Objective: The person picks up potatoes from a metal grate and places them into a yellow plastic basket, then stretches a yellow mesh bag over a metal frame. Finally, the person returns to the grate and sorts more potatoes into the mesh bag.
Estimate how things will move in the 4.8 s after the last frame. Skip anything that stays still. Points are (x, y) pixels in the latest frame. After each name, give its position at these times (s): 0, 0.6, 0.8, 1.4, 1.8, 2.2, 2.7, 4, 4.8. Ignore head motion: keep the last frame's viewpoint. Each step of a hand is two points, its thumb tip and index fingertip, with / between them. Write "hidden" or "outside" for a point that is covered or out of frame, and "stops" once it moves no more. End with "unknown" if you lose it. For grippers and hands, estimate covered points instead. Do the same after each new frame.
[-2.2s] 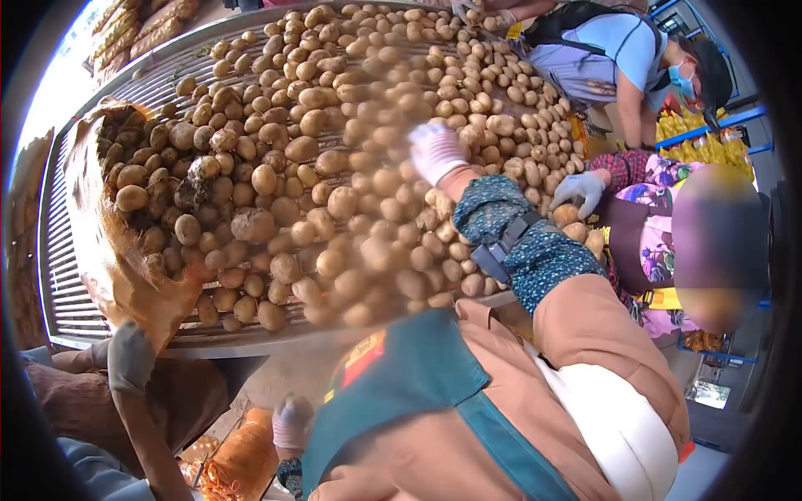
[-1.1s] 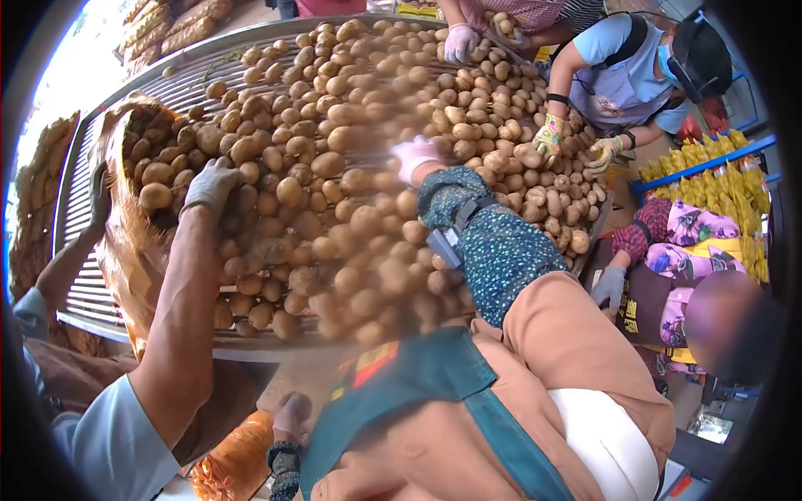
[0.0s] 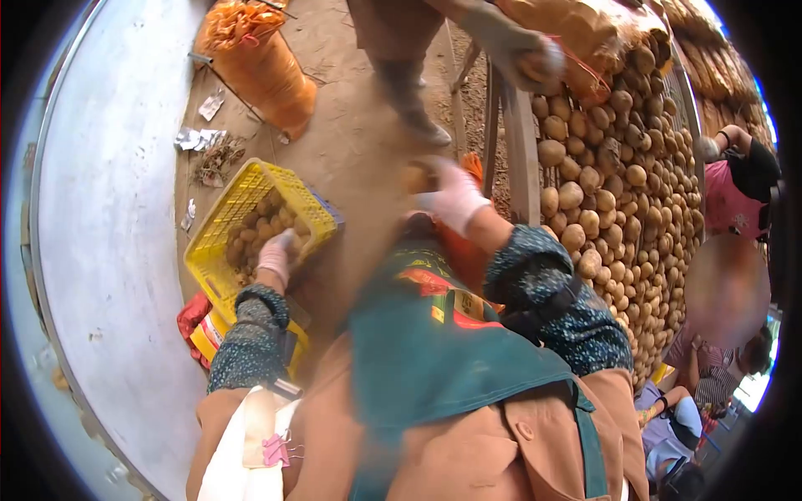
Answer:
left hand: (288, 229)/(294, 233) (336, 167)/(333, 174) (446, 130)/(451, 118) (565, 149)/(578, 135) (574, 159)/(585, 147) (609, 181)/(618, 180) (576, 168)/(593, 160) (586, 140)/(589, 136) (254, 179)/(257, 194)
right hand: (412, 201)/(416, 161) (522, 206)/(539, 190) (540, 223)/(561, 214) (558, 183)/(574, 171) (573, 205)/(590, 209) (576, 212)/(592, 216) (610, 251)/(625, 264) (563, 212)/(583, 214) (551, 202)/(581, 199)

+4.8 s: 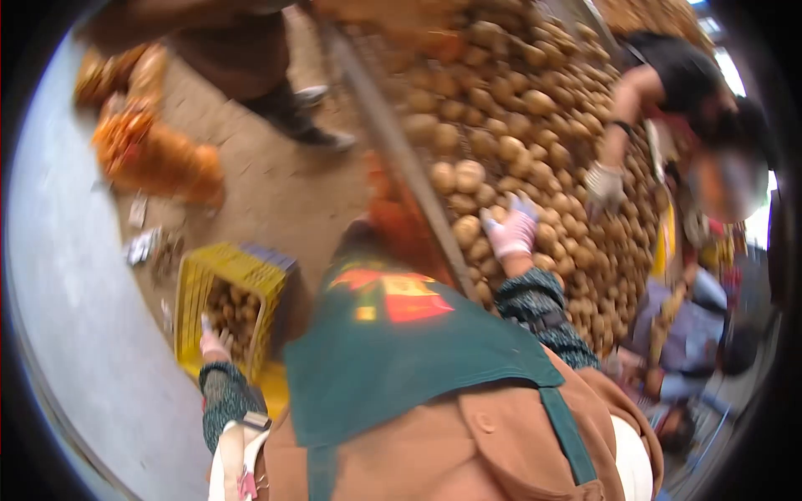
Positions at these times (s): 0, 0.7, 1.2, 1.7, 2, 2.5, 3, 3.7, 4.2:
small tan potato: hidden hidden hidden hidden hidden (550, 203) (531, 180) (507, 160) (528, 163)
left hand: (202, 315)/(211, 324) (448, 166)/(483, 143) (469, 182)/(503, 178) (484, 186)/(509, 181) (478, 184)/(502, 175) (515, 176)/(527, 166) (526, 186)/(537, 187) (511, 165)/(527, 159) (535, 170)/(548, 161)
right hand: (484, 214)/(511, 194) (510, 247)/(529, 234) (498, 262)/(525, 264) (526, 232)/(535, 240) (527, 198)/(529, 198) (544, 192)/(547, 194) (543, 186)/(543, 188) (554, 191)/(555, 191) (536, 182)/(536, 182)

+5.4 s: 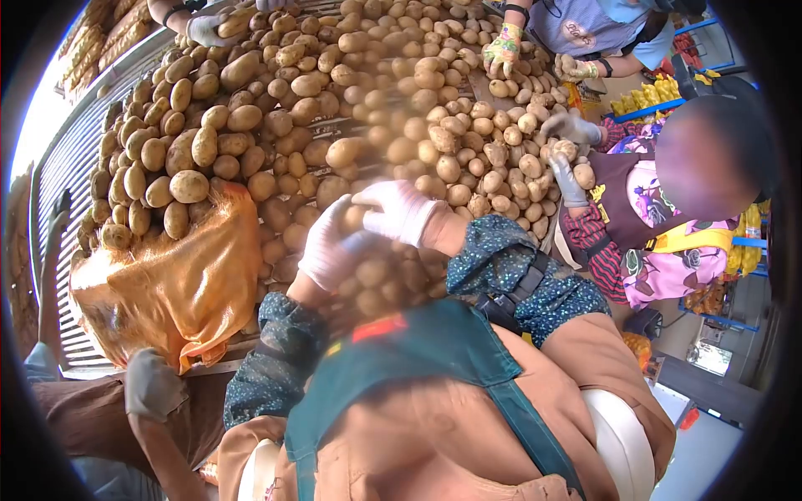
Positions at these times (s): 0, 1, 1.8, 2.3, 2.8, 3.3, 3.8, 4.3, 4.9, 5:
small tan potato: (355, 218) (310, 239) hidden hidden hidden hidden hidden hidden hidden hidden
large pale oval potato: (189, 187) (189, 187) (189, 187) (189, 187) (189, 187) (189, 187) (189, 187) (199, 153) (301, 157) (324, 174)
large golden oval potato: (204, 145) (204, 145) (204, 145) (204, 145) (204, 145) (204, 145) (204, 145) (213, 109) (335, 133) (360, 153)
round golden potato: hidden hidden (347, 263) (313, 249) (282, 236) (309, 216) (269, 232) (243, 243) (267, 222) (285, 224)
left hand: (379, 238)/(361, 198) (308, 219)/(315, 208) (340, 273)/(348, 260) (300, 272)/(323, 267) (272, 215)/(289, 207) (309, 200)/(327, 199) (251, 209)/(271, 209) (236, 217)/(257, 217) (251, 199)/(275, 194) (269, 203)/(290, 193)
right hand: (369, 210)/(360, 199) (339, 169)/(336, 137) (373, 244)/(374, 246) outside (306, 229)/(307, 206) (316, 222)/(309, 194) (204, 147)/(200, 116) (189, 169)/(195, 137) (348, 104)/(308, 109) (379, 126)/(335, 128)

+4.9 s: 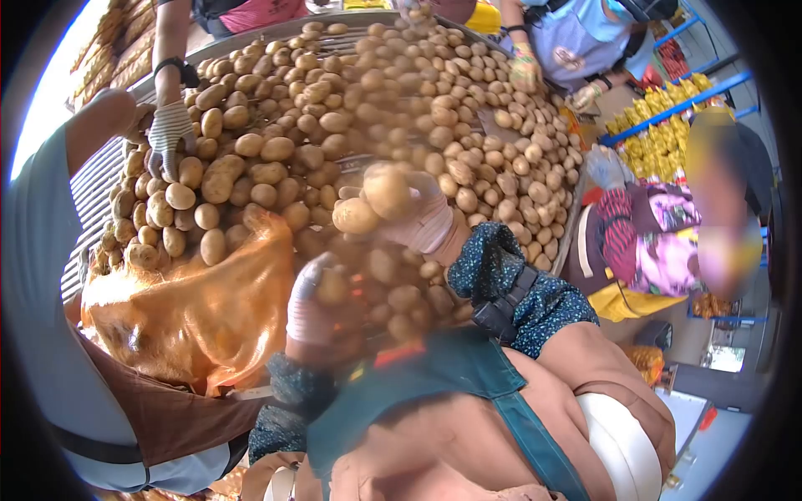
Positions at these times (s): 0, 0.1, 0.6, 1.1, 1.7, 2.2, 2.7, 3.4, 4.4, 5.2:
large pale oval potato: (356, 215) (375, 231) (451, 283) (466, 289) (433, 263) (431, 262) (448, 273) (540, 371) hidden hidden
large golden oval potato: (388, 192) (408, 210) (468, 299) (469, 309) (402, 288) (399, 277) (353, 250) (439, 296) (361, 321) (353, 280)
round golden potato: (331, 286) (349, 287) (469, 317) hidden hidden hidden hidden hidden hidden (358, 311)
left hand: (315, 264)/(335, 256) (334, 268)/(350, 255) (496, 323)/(483, 280) (501, 321)/(492, 301) (424, 279)/(424, 272) (431, 280)/(431, 261) (394, 237)/(391, 238) (487, 325)/(500, 298) (374, 296)/(387, 306) (333, 255)/(384, 254)
right hand: (412, 171)/(368, 171) (439, 193)/(395, 192) (506, 301)/(476, 300) (523, 305)/(487, 301) (465, 269)/(438, 267) (457, 249)/(423, 255) (473, 294)/(484, 268) (562, 360)/(555, 360) (426, 255)/(418, 236) (412, 193)/(421, 180)

